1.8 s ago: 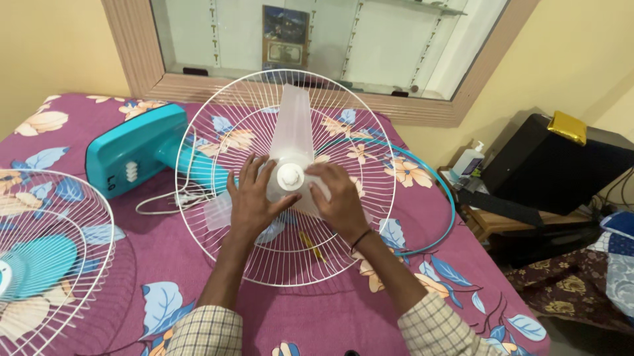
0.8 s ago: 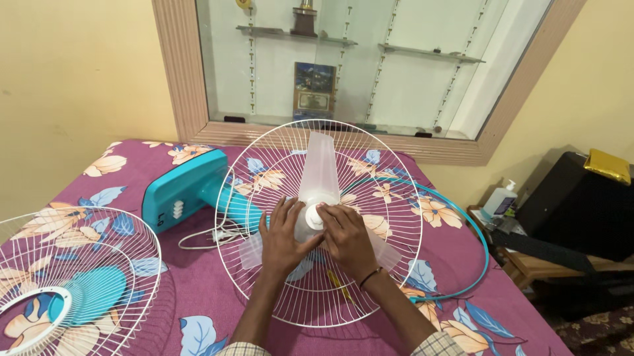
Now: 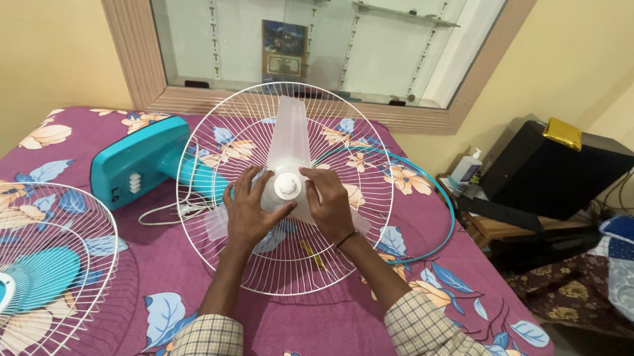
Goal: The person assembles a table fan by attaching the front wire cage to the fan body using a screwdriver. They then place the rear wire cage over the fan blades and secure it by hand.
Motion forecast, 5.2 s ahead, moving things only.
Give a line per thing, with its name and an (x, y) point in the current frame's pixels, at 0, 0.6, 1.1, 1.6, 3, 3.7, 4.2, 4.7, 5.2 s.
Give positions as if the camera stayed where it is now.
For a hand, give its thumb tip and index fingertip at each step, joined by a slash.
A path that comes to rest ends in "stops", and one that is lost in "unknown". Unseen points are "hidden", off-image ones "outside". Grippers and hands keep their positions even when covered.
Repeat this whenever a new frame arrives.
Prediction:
translucent three-blade fan propeller: (287, 178) (286, 174) (287, 174) (285, 174) (284, 178) (294, 178) (300, 177) stops
white blade locking cap: (287, 186) (285, 183) (285, 184) (283, 183) (285, 185) (292, 184) (297, 184) stops
left hand: (295, 207)/(270, 173) (293, 209)/(271, 174) (293, 207)/(271, 173) (288, 206)/(269, 172) (284, 222)/(251, 176) (305, 199)/(276, 177) (312, 193)/(284, 177) (307, 178)/(286, 193) (307, 182)/(275, 186)
right hand: (307, 182)/(302, 169) (277, 196)/(291, 180) (280, 195)/(290, 180) (277, 192)/(287, 178) (283, 197)/(293, 181) (326, 200)/(335, 195) (330, 201)/(340, 202) stops

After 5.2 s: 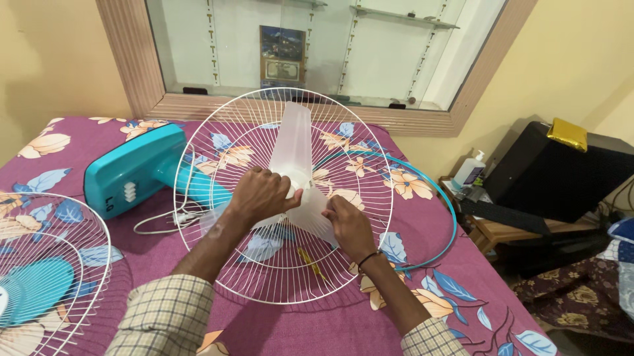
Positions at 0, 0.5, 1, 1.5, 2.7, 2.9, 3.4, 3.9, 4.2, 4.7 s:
translucent three-blade fan propeller: (294, 182) (291, 183) (287, 186) (292, 183) (279, 189) (278, 188) (277, 187) (284, 187) stops
white blade locking cap: (293, 190) (289, 189) (287, 191) (292, 189) (281, 192) (280, 192) (278, 192) (288, 189) stops
left hand: (301, 191)/(269, 195) (297, 193)/(272, 187) (297, 200)/(272, 194) (301, 199)/(286, 184) (195, 197)/(183, 196) (189, 196)/(198, 195) (190, 195)/(197, 198) (223, 201)/(178, 180) (231, 221)/(167, 179) (225, 223)/(195, 199)
right hand: (323, 210)/(332, 210) (320, 209)/(329, 211) (322, 207)/(331, 211) (324, 209)/(332, 213) (295, 200)/(273, 186) (294, 199)/(274, 184) (282, 198)/(279, 181) (299, 203)/(285, 191) (302, 200)/(285, 186) (290, 199)/(284, 186)

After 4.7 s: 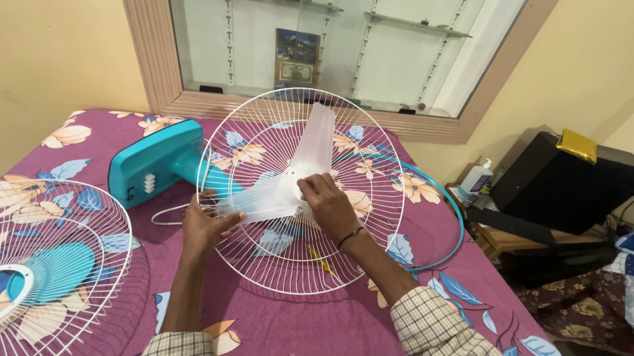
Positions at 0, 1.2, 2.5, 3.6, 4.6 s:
right hand: (306, 196)/(301, 183) (310, 195)/(295, 183) (315, 195)/(317, 175) (313, 196)/(306, 183) (323, 204)/(303, 190)

